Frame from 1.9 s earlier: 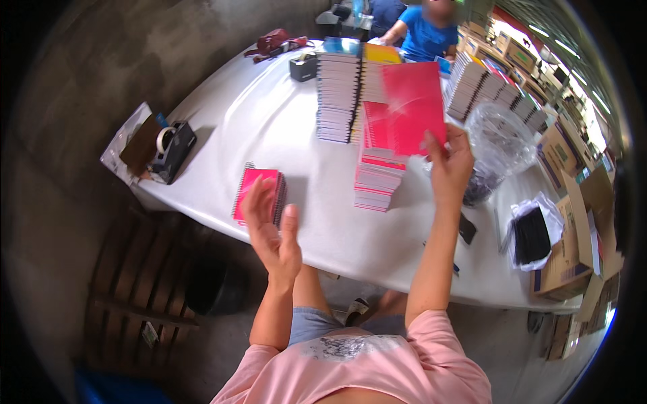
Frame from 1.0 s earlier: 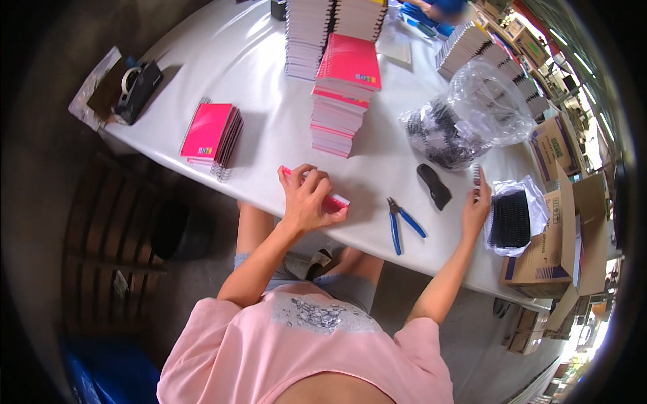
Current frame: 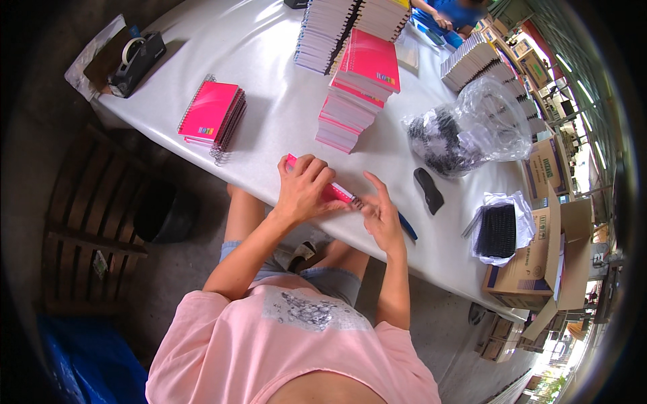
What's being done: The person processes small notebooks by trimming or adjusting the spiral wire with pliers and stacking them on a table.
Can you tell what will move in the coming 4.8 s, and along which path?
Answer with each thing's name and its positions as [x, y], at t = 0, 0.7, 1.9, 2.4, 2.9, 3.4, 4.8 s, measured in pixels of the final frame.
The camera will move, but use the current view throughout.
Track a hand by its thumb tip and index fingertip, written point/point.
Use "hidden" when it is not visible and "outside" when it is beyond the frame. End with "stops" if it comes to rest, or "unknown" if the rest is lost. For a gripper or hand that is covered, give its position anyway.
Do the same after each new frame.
small pink notebook: [326, 187] [322, 188] [332, 183] [329, 183] [332, 184] [326, 166] [237, 123]
blue-handled pliers: [405, 223] [405, 223] [405, 223] [405, 223] [405, 223] [393, 208] [373, 214]
black rubber pad: [428, 191] [425, 175] [372, 188] [340, 176] [375, 159] [422, 182] [422, 182]
black spiral wire coil: [359, 204] [364, 221] [361, 204] [347, 190] [337, 178] [334, 162] [230, 100]
left hand: [347, 205]/[328, 180] [343, 206]/[323, 180] [338, 194]/[319, 155] [336, 194]/[309, 137] [328, 177]/[309, 144] [322, 168]/[292, 124] [191, 137]/[181, 123]
right hand: [359, 199]/[356, 189] [425, 190]/[426, 178] [362, 183]/[354, 168] [351, 168]/[341, 159] [391, 172]/[387, 158] [385, 218]/[397, 203] [270, 113]/[276, 96]

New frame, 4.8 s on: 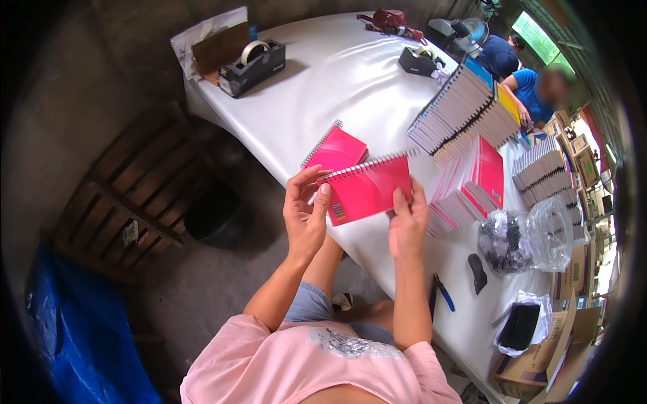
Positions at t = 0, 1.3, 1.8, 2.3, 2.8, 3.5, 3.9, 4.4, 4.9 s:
small pink notebook: [368, 189] [337, 161] [331, 155] stops
small pink notebook: [489, 172] [489, 172] [489, 172] [494, 171] [406, 243] [396, 262] [396, 260] stops
black spiral wire coil: [368, 165] [326, 139] [315, 141] stops
left hand: [325, 186]/[316, 166] [303, 154]/[313, 150] [280, 160]/[284, 144] [347, 183]/[320, 164] [420, 256]/[428, 253] [414, 280]/[410, 258] stops
right hand: [398, 190]/[402, 173] [368, 138]/[354, 139] [378, 155]/[389, 137] [502, 189]/[529, 182] [492, 291]/[516, 289] [513, 316]/[523, 302] [436, 283]/[438, 272] [432, 280]/[431, 265] [431, 287]/[427, 276]

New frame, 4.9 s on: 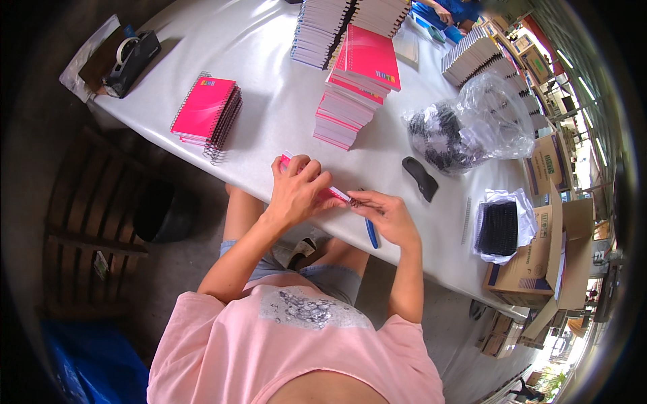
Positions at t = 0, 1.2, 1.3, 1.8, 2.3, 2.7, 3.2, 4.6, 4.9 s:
small pink notebook: [321, 186] [319, 189] [315, 184] [326, 185] [324, 183] [331, 186] [317, 163] [266, 153] [231, 91]
blue-handled pliers: [371, 228] [371, 228] [371, 228] [371, 228] [371, 228] [371, 228] [345, 216] [388, 219] [388, 219]
black rubber pad: [421, 179] [369, 199] [349, 193] [344, 170] [323, 155] [402, 171] stops
black spiral wire coil: [359, 204] [362, 214] [355, 210] [340, 191] [330, 184] [336, 179] [329, 158] [262, 129] [205, 82]
left hand: [341, 204]/[323, 183] [336, 202]/[312, 178] [335, 203]/[311, 178] [335, 201]/[307, 152] [331, 205]/[302, 140] [317, 175]/[311, 157] [314, 169]/[296, 170] [208, 159]/[206, 142] [176, 136]/[160, 121]
right hand: [360, 206]/[352, 195] [360, 191]/[348, 183] [363, 188]/[346, 181] [355, 179]/[345, 166] [334, 166]/[323, 154] [404, 204]/[427, 184] [334, 226]/[343, 200] [290, 167]/[305, 137] [246, 59]/[259, 48]

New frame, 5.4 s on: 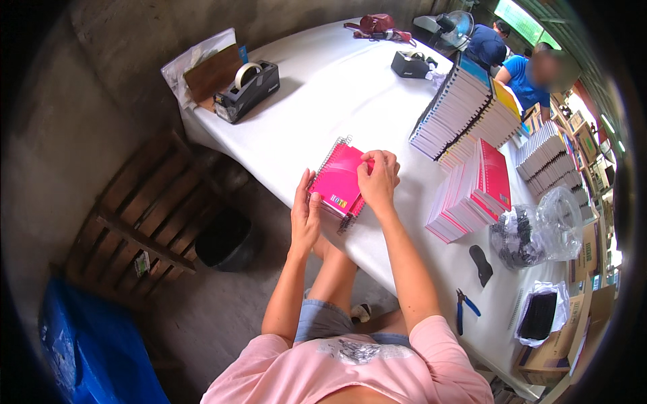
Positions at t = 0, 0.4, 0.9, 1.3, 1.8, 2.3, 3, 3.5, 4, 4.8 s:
small pink notebook: [495, 174] [495, 174] [495, 174] [524, 177] [413, 248] [401, 258] [401, 256] [405, 261] [417, 267] [425, 265]
black spiral wire coil: hidden hidden hidden hidden hidden hidden [518, 291] [527, 302] [454, 286] [451, 287]
left hand: [319, 192]/[311, 172] [321, 190]/[309, 171] [281, 196]/[267, 178] [390, 232]/[376, 194] [423, 259]/[430, 258] [419, 278]/[413, 256] [419, 266]/[412, 248] [423, 272]/[419, 257] [433, 282]/[429, 265] [441, 287]/[433, 264]
right hand: [367, 165]/[369, 156] [350, 155]/[356, 141] [451, 160]/[476, 143] [525, 193]/[526, 194] [523, 302]/[536, 298] [534, 308]/[544, 306] [515, 307]/[519, 304] [535, 293]/[540, 279] [450, 284]/[450, 275] [452, 286]/[451, 276]

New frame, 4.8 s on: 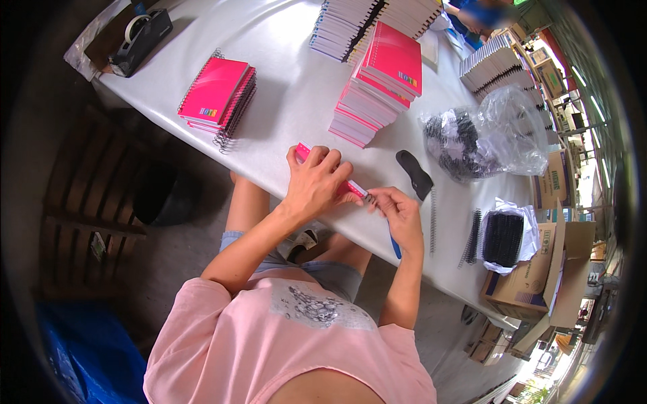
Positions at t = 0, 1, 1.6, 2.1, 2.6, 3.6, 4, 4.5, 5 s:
small pink notebook: [336, 176] [332, 183] [331, 185] [326, 176] [339, 186] [347, 164] [346, 155] [309, 158] [258, 73]
blue-handled pliers: [395, 245] [395, 245] [395, 245] [395, 245] [395, 245] [359, 204] [338, 226] [395, 220] [404, 227]
black rubber pad: [414, 175] [375, 210] [386, 212] [344, 192] [341, 163] [399, 177] stops
black spiral wire coil: [372, 200] [356, 202] [365, 210] [363, 210] [348, 188] [360, 159] [359, 155] [321, 138] [234, 81]
left hand: [360, 201]/[343, 173] [352, 208]/[333, 179] [354, 207]/[337, 176] [342, 195]/[321, 141] [343, 201]/[322, 138] [335, 176]/[300, 130] [328, 178]/[302, 152] [260, 146]/[261, 129] [177, 129]/[167, 112]
right hand: [373, 199]/[371, 188] [381, 208]/[380, 193] [378, 193]/[367, 181] [364, 187]/[353, 172] [354, 171]/[342, 158] [347, 223]/[362, 192] [350, 237]/[333, 213] [378, 222]/[395, 202] [292, 44]/[298, 22]

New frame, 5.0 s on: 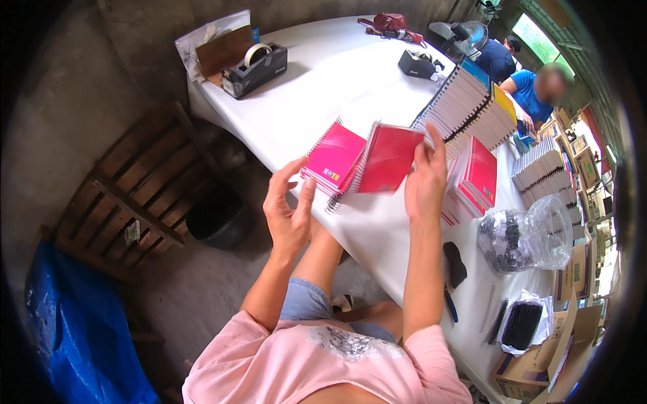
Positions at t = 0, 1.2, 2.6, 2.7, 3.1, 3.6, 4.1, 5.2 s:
small pink notebook: [387, 159] [335, 159] [340, 156] stops
small pink notebook: [482, 172] [482, 172] [441, 198] [425, 227] [386, 252] [394, 253] [397, 257] [404, 260]
black rubber pad: [455, 264] [455, 264] [455, 264] [455, 264] [455, 264] [455, 264] [455, 264] [448, 275]
black spiral wire coil: [364, 157] [321, 141] stops
black spiral wire coil: [488, 308] [488, 308] [488, 308] [488, 308] [490, 297] [436, 278] [427, 283] [431, 297]
left hand: [312, 181]/[303, 161] [295, 155]/[312, 147] [439, 221]/[439, 189] [427, 232]/[439, 217] [402, 272]/[410, 247] [411, 272]/[412, 257] [415, 275]/[413, 257] [419, 275]/[405, 255]
right hand: [420, 145]/[425, 126] [375, 141]/[353, 147] [459, 244]/[474, 232] [445, 270]/[463, 254] [483, 300]/[492, 291] [434, 279]/[434, 268] [430, 280]/[422, 268] [444, 276]/[448, 264]

